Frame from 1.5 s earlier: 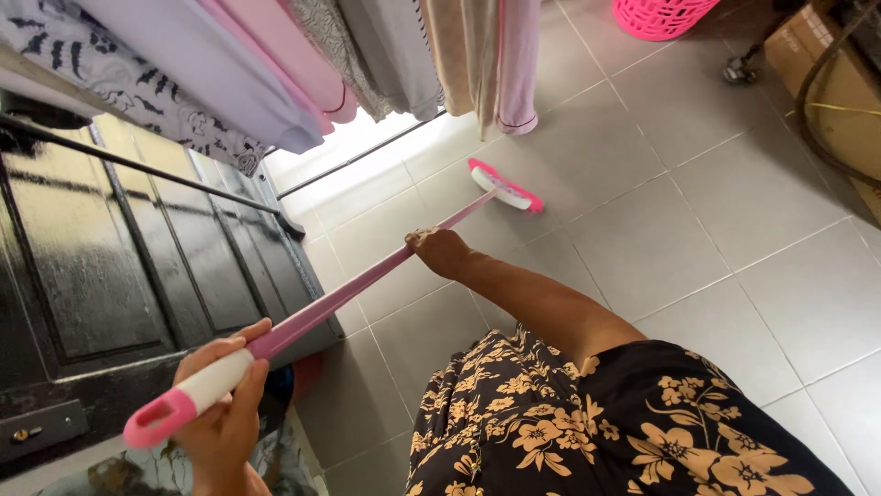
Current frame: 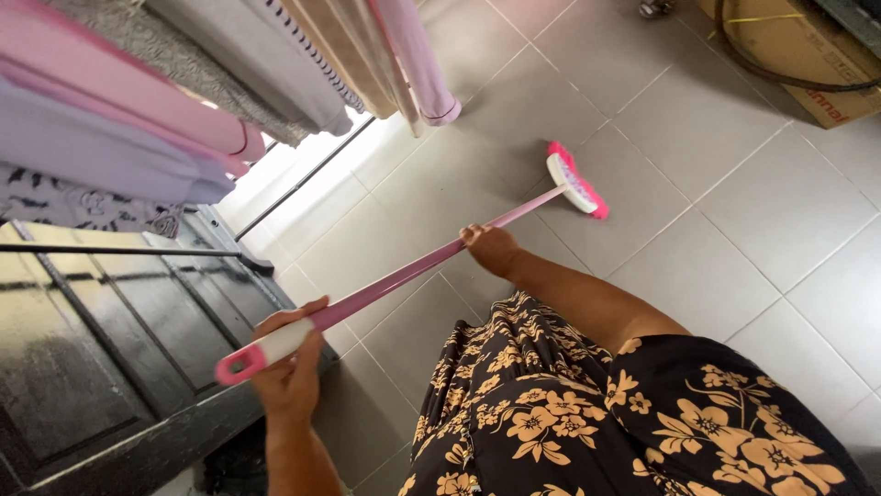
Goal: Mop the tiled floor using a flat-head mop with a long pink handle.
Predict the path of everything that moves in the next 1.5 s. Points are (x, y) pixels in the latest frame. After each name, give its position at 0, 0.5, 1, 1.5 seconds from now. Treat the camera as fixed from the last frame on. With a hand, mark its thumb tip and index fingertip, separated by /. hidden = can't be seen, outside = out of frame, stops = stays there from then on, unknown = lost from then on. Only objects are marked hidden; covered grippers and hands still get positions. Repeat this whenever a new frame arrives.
pink long-handled flat mop: (429, 260) (330, 324) (439, 268) (538, 221)
left hand: (317, 334)/(302, 312) (156, 480)/(123, 475) (286, 372)/(259, 359) (462, 264)/(456, 244)
right hand: (478, 243)/(469, 229) (370, 293)/(369, 285) (478, 253)/(467, 234) (573, 213)/(572, 206)

